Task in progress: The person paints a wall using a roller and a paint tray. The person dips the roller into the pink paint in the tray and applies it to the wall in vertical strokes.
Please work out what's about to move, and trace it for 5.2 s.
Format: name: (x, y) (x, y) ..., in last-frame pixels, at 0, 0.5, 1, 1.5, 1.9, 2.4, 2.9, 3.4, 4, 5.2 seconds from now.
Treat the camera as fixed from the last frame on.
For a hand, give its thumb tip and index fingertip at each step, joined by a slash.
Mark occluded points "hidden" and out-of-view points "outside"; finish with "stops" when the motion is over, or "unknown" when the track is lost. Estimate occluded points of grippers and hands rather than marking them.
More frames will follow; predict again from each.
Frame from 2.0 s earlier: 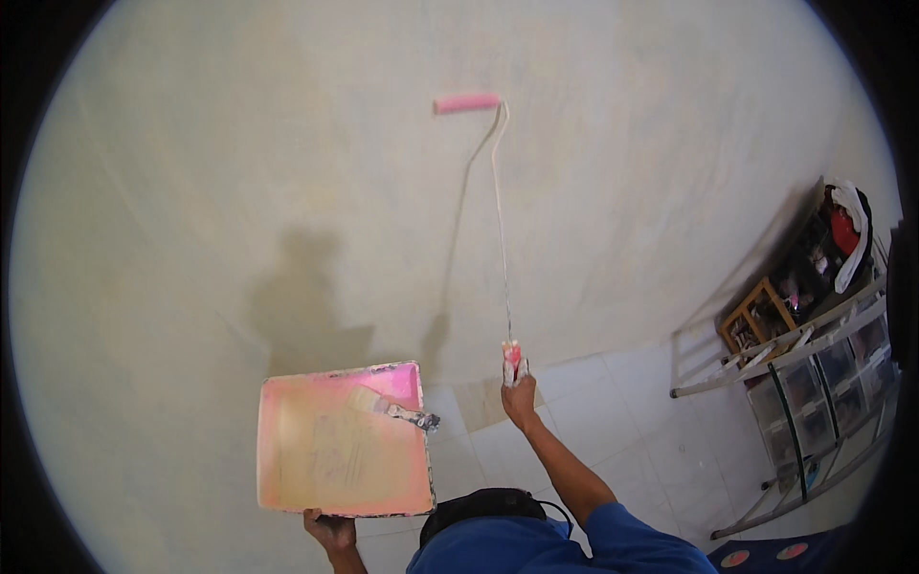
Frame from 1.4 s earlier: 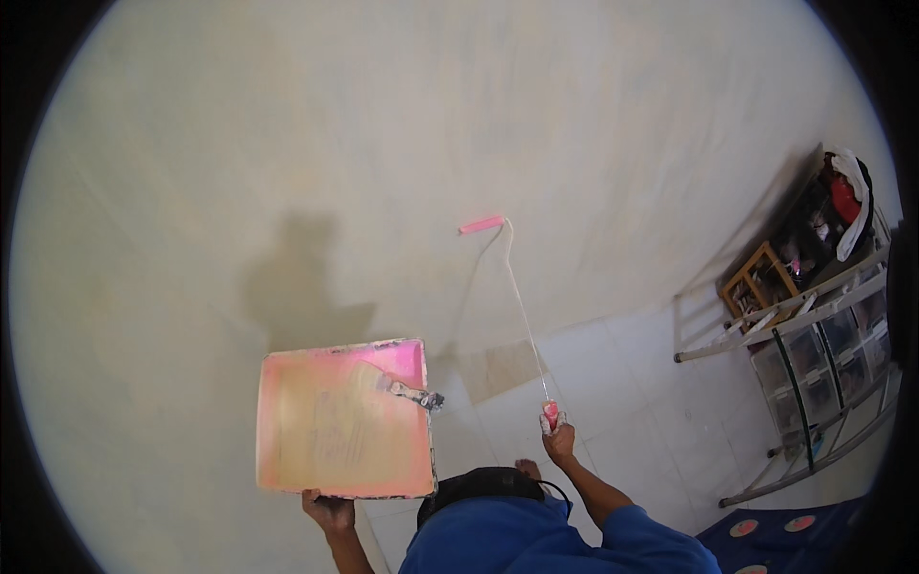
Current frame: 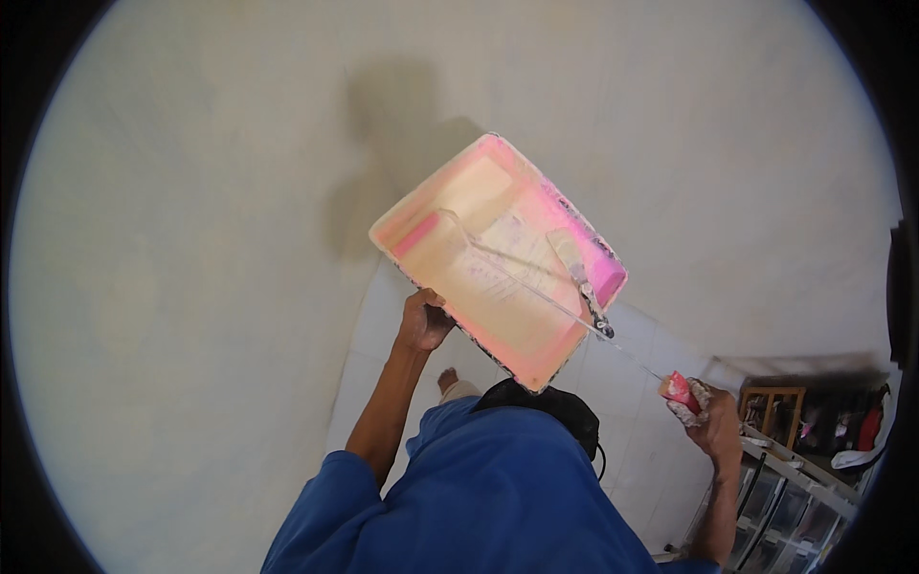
long-handled pink paint roller: (553, 304) (618, 344) (616, 352) (593, 309) (717, 196) (772, 156) (778, 148) (706, 216) (801, 184) (831, 120)
left hand: (438, 298)/(454, 271) (434, 298)/(448, 271) (433, 302)/(438, 290) (437, 301)/(444, 282) (433, 307)/(446, 277) (434, 310)/(446, 280) (434, 312)/(435, 310) (435, 314)/(440, 303) (432, 318)/(440, 296) (433, 321)/(436, 309)
right hand: (673, 407)/(688, 388) (716, 472)/(752, 447) (714, 464)/(740, 442) (654, 435)/(670, 432) (670, 374)/(669, 377) (698, 277)/(692, 287) (711, 269)/(708, 276) (649, 330)/(647, 332) (730, 289)/(724, 293) (774, 227)/(773, 227)

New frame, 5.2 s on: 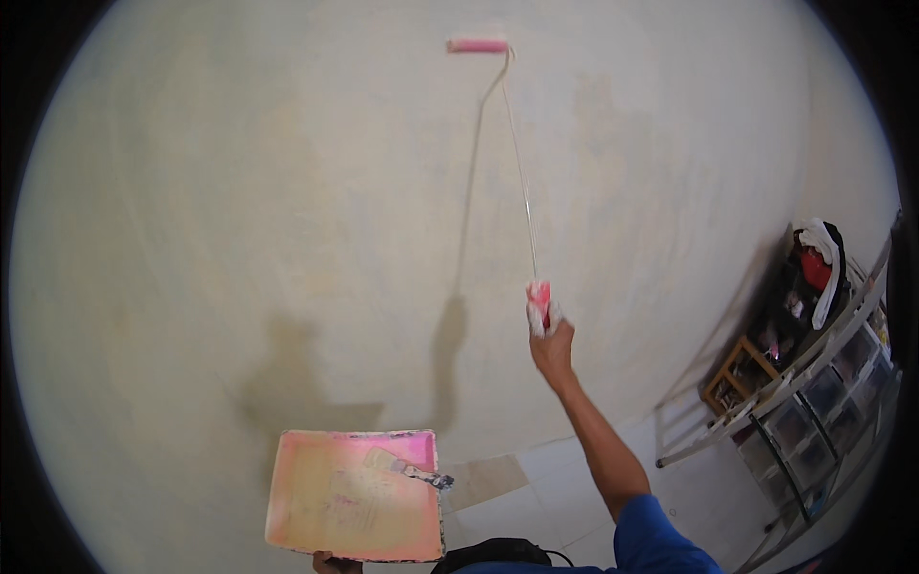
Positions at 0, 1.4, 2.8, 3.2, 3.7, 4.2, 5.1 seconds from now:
long-handled pink paint roller: (523, 179) (498, 257) (483, 211) (475, 189) (516, 352) (462, 452) (433, 515)
pink paint tray with brush: (356, 494) (352, 486) (349, 485) (344, 486) (344, 480) stops
left hand: (329, 547)/(327, 538) (318, 534)/(319, 527) (312, 538)/(316, 520) (310, 530)/(313, 517) (310, 531)/(311, 520) (307, 515)/(316, 493) (310, 518)/(320, 496)
right hand: (536, 308)/(539, 308) (512, 396)/(519, 396) (499, 340)/(509, 333) (493, 335)/(501, 331) (530, 467)/(539, 469) (564, 552)/(575, 539) (588, 545)/(585, 518)

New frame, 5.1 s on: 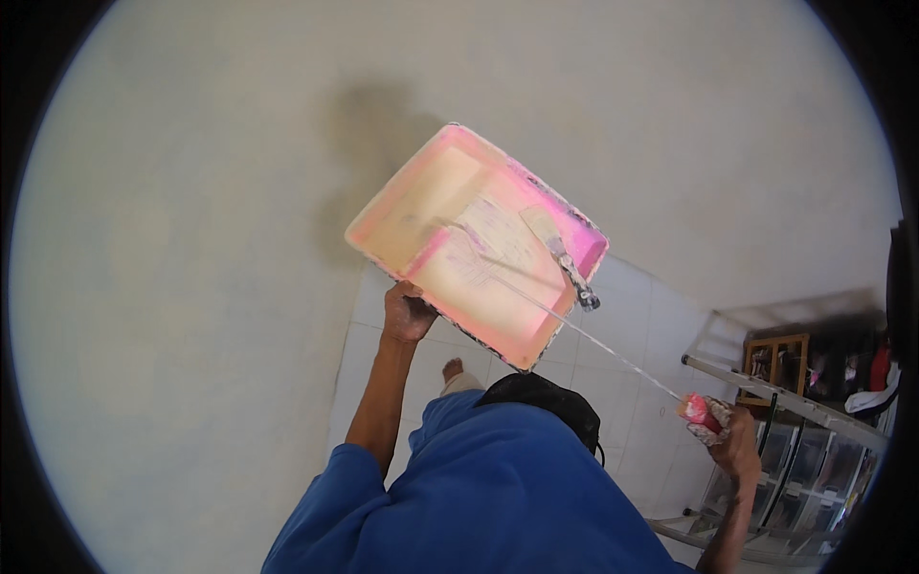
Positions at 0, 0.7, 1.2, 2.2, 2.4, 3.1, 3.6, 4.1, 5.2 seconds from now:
long-handled pink paint roller: (567, 323) (589, 333) (595, 324) (579, 337) (573, 324) (667, 183) (678, 146) (658, 153) (652, 129)
pink paint tray with brush: (478, 244) (480, 248) (481, 246) (488, 247) (485, 245) (485, 246) (471, 270) stops
left hand: (419, 288)/(435, 260) (421, 291)/(434, 263) (421, 291)/(436, 260) (424, 292)/(427, 275) (425, 292)/(426, 279) (424, 294)/(430, 270) (423, 339)/(424, 303) (423, 330)/(425, 301) (414, 325)/(417, 300)
right hand: (694, 432)/(705, 403) (698, 444)/(716, 420) (679, 451)/(685, 453) (659, 444)/(675, 430) (655, 424)/(671, 417) (643, 318)/(631, 331) (654, 249)/(637, 260) (624, 253)/(611, 266) (617, 229)/(605, 243)

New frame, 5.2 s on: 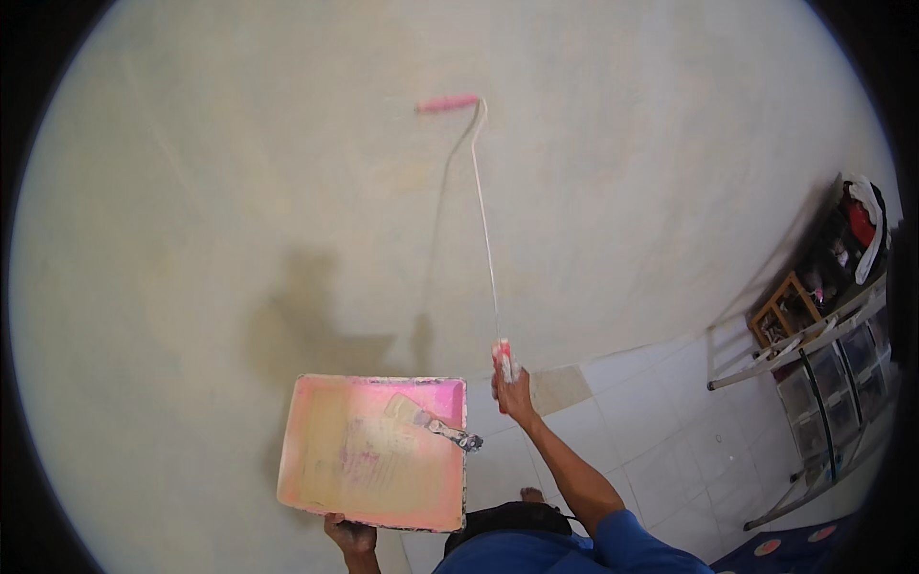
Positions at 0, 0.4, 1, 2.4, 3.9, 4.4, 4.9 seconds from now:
long-handled pink paint roller: (487, 244) (501, 250) (536, 260) (540, 211) (471, 146) (494, 321) (440, 414)
pink paint tray with brush: (373, 452) (376, 451) (376, 448) (375, 452) (367, 444) (369, 425) (363, 430)
left hand: (340, 513)/(337, 493) (346, 514)/(341, 489) (342, 505)/(342, 486) (347, 514)/(346, 497) (341, 503)/(342, 487) (342, 473)/(346, 454) (333, 472)/(344, 447)
right hand: (498, 359)/(497, 376) (514, 365)/(511, 379) (546, 369)/(541, 387) (557, 329)/(555, 349) (499, 305)/(518, 307) (622, 458)/(632, 431) (578, 474)/(576, 438)

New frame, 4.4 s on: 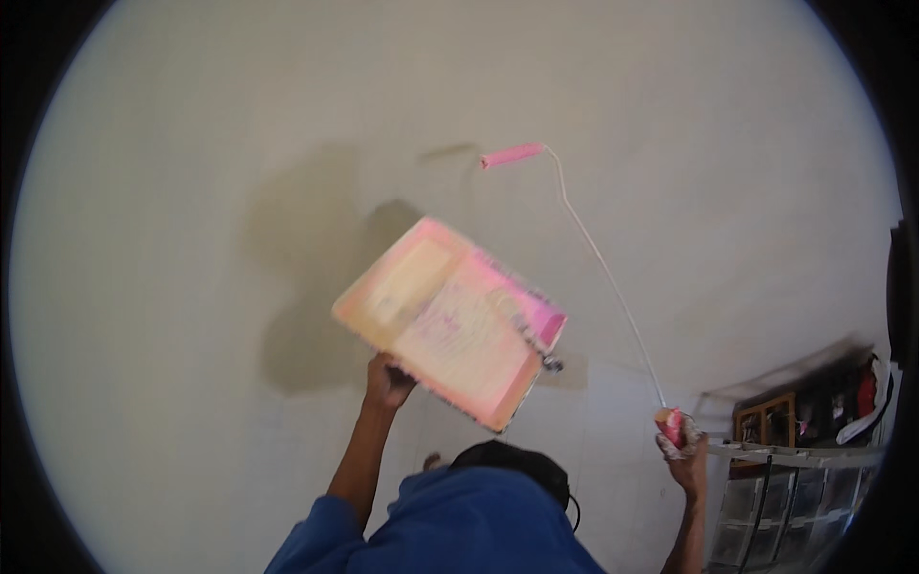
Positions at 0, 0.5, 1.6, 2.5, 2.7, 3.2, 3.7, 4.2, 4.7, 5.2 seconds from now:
long-handled pink paint roller: (610, 280) (530, 338) (541, 359) (687, 181) (726, 117) (725, 37) (706, 2) outside (684, 97) (753, 6)
left hand: (400, 360)/(409, 342) (394, 356)/(411, 333) (395, 359)/(407, 335) (404, 358)/(414, 335) (402, 364)/(406, 349) (404, 380)/(407, 364) stops
right hand: (660, 441)/(672, 422) (635, 437)/(644, 407) (641, 449)/(650, 419) (674, 356)/(676, 353) (694, 255)/(694, 255) (699, 134)/(699, 146) (685, 101)/(687, 111) (703, 38)/(707, 52) (650, 203)/(654, 205) (738, 66)/(741, 80)

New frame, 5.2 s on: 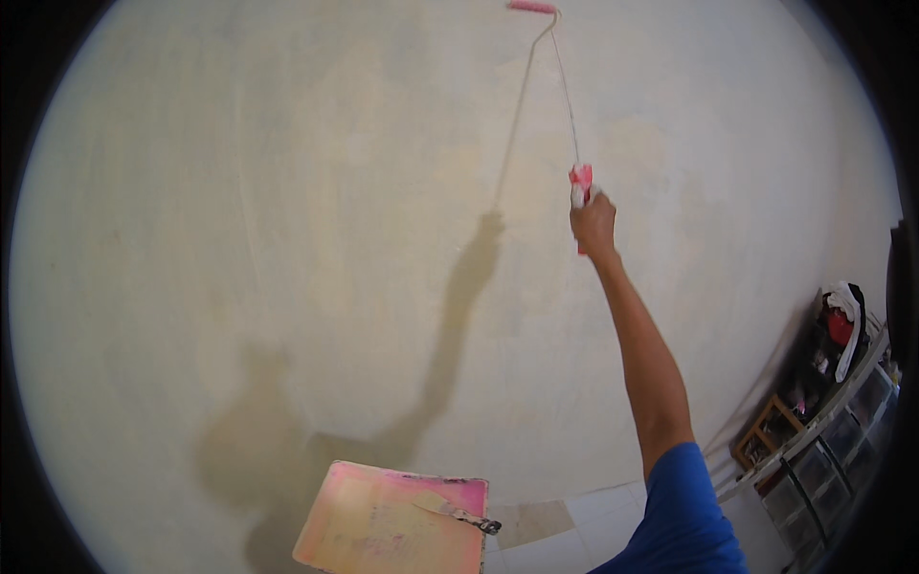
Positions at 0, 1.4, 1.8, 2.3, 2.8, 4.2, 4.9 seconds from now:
long-handled pink paint roller: (572, 118) (504, 163) (482, 139) (467, 99) (495, 275) (533, 259) (540, 460)
left hand: outside/(362, 562) outside/(362, 562) outside/(363, 567) outside/(361, 565) (356, 567)/(357, 556) outside/(368, 568) (344, 542)/(349, 537)
right hand: (572, 191)/(580, 202) (512, 273)/(520, 274) (484, 238)/(497, 237) (478, 194)/(486, 191) (509, 387)/(525, 378) (539, 370)/(558, 357) (515, 551)/(531, 551)

